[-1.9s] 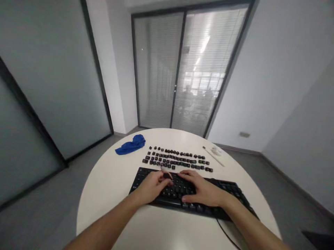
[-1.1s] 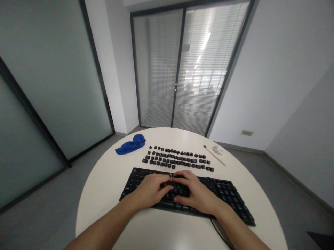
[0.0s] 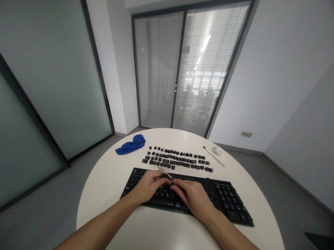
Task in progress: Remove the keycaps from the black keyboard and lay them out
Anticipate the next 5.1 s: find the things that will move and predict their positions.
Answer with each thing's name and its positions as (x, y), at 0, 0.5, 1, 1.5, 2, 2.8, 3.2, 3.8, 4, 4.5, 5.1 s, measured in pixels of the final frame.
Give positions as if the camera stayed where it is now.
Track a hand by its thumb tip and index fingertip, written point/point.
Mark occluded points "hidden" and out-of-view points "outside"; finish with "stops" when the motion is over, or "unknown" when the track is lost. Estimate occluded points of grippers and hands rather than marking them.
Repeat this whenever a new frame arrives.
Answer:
wire keycap puller: (165, 175) (165, 174) (165, 179) (165, 179) (165, 182) (163, 182) (163, 181) (167, 176) (169, 176) (171, 179) (171, 179)
small black keycap: (172, 182) (172, 182) (173, 182) (174, 180) (178, 175) (176, 167) stops
right hand: (172, 188)/(169, 186) (175, 188)/(172, 181) (175, 185)/(170, 181) (174, 182)/(171, 180) (179, 176)/(176, 174) (179, 167)/(175, 166) (178, 167)/(175, 166) (187, 216)/(176, 185) (184, 219)/(174, 185) (178, 208)/(172, 187) (176, 197)/(172, 189)

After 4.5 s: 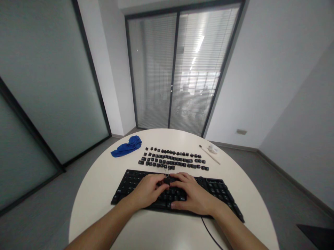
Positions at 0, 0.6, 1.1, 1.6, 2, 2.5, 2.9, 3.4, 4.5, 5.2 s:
wire keycap puller: (166, 179) (166, 180) (165, 181) (158, 171) (161, 174) (162, 181) (162, 179) (162, 179) (160, 180) (164, 176)
small black keycap: hidden hidden hidden (167, 182) (169, 181) (173, 180) (173, 180) (178, 170) stops
left hand: (168, 185)/(166, 189) (168, 184)/(171, 189) (168, 185)/(172, 188) (163, 175)/(165, 176) (166, 179)/(169, 178) (169, 186)/(172, 185) (168, 183)/(172, 183) (167, 184)/(171, 183) (167, 183)/(170, 183) (168, 181)/(170, 184)
right hand: (173, 209)/(167, 187) (170, 197)/(167, 190) (169, 195)/(166, 192) (170, 190)/(168, 185) (172, 187)/(169, 181) (174, 185)/(172, 179) (174, 183)/(171, 179) (180, 171)/(177, 169) (178, 167)/(177, 164) (183, 214)/(174, 181)

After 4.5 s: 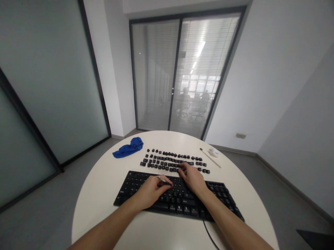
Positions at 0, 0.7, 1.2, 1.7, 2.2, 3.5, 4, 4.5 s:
black keyboard: (178, 196) (177, 195) (172, 194) stops
wire keycap puller: (164, 181) (168, 178) (170, 177) (168, 176) (170, 180) (170, 184) (171, 185) (168, 178)
left hand: (171, 185)/(173, 185) (172, 182)/(173, 186) (171, 181)/(170, 187) (170, 180)/(169, 186) (171, 184)/(171, 189) (172, 187)/(176, 192) (172, 187)/(176, 193) (170, 181)/(173, 186)
right hand: (180, 170)/(179, 167) (187, 216)/(177, 183) (181, 215)/(172, 182) (178, 215)/(171, 181) (178, 214)/(172, 182) (172, 195)/(173, 194) (173, 194)/(174, 194) (173, 191)/(172, 188)

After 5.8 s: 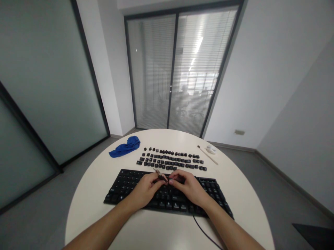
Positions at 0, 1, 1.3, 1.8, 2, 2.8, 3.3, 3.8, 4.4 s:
wire keycap puller: (161, 176) (161, 178) (161, 177) (161, 176) (162, 176) (168, 182) (168, 183) (160, 173) (162, 177)
small black keycap: (170, 179) (178, 168) stops
left hand: (164, 180)/(169, 183) (165, 182)/(168, 185) (165, 182)/(168, 184) (164, 181)/(167, 184) (165, 181)/(165, 186) (170, 187)/(167, 194) (169, 187)/(171, 193) (165, 177)/(167, 182) (166, 180)/(171, 180)
right hand: (170, 182)/(169, 179) (180, 169)/(178, 169) (180, 167)/(179, 165) (182, 210)/(174, 182) (180, 211)/(171, 182) (179, 210)/(172, 183) (169, 197)/(170, 194) (168, 190)/(166, 186) (170, 182)/(169, 177)

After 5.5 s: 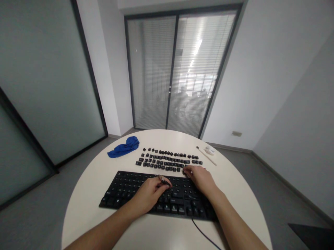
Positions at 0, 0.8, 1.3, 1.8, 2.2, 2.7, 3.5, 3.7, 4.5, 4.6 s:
wire keycap puller: (164, 181) (163, 179) (165, 174) (168, 179) (167, 179) (167, 178) (173, 180) (175, 183) (175, 187) (170, 181)
left hand: (168, 184)/(173, 186) (168, 183)/(173, 187) (166, 178)/(166, 184) (166, 181)/(169, 176) (166, 179)/(168, 174) (168, 181)/(172, 178) (175, 184)/(180, 183) (179, 187)/(183, 188) (177, 190)/(182, 192) (174, 183)/(178, 184)
right hand: (187, 172)/(185, 172) (186, 172)/(184, 169) (187, 163)/(184, 164) (180, 179)/(176, 176) (174, 187)/(173, 184) (184, 202)/(178, 191) (184, 204)/(179, 194) (184, 203)/(179, 194) (177, 203)/(176, 194) (177, 200)/(176, 193)

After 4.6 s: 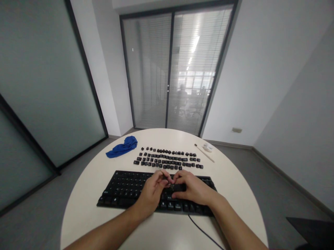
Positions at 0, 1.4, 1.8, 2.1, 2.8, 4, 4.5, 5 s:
black keyboard: (160, 192) (160, 192) (160, 192) (160, 192) (160, 192) (160, 192) (159, 192) (168, 193)
wire keycap puller: (165, 178) (162, 172) (162, 172) (162, 173) (162, 173) (162, 173) (155, 167) (145, 163)
left hand: (168, 179)/(172, 181) (164, 173)/(168, 172) (165, 174)/(168, 172) (165, 174)/(168, 173) (167, 174)/(169, 173) (166, 174)/(169, 173) (158, 168)/(161, 162) (146, 163)/(152, 158)
right hand: (172, 197)/(171, 190) (190, 170)/(188, 166) (188, 170)/(187, 167) (188, 170)/(186, 167) (188, 169)/(186, 167) (187, 169)/(187, 167) (166, 199)/(161, 178) (168, 217)/(159, 184)

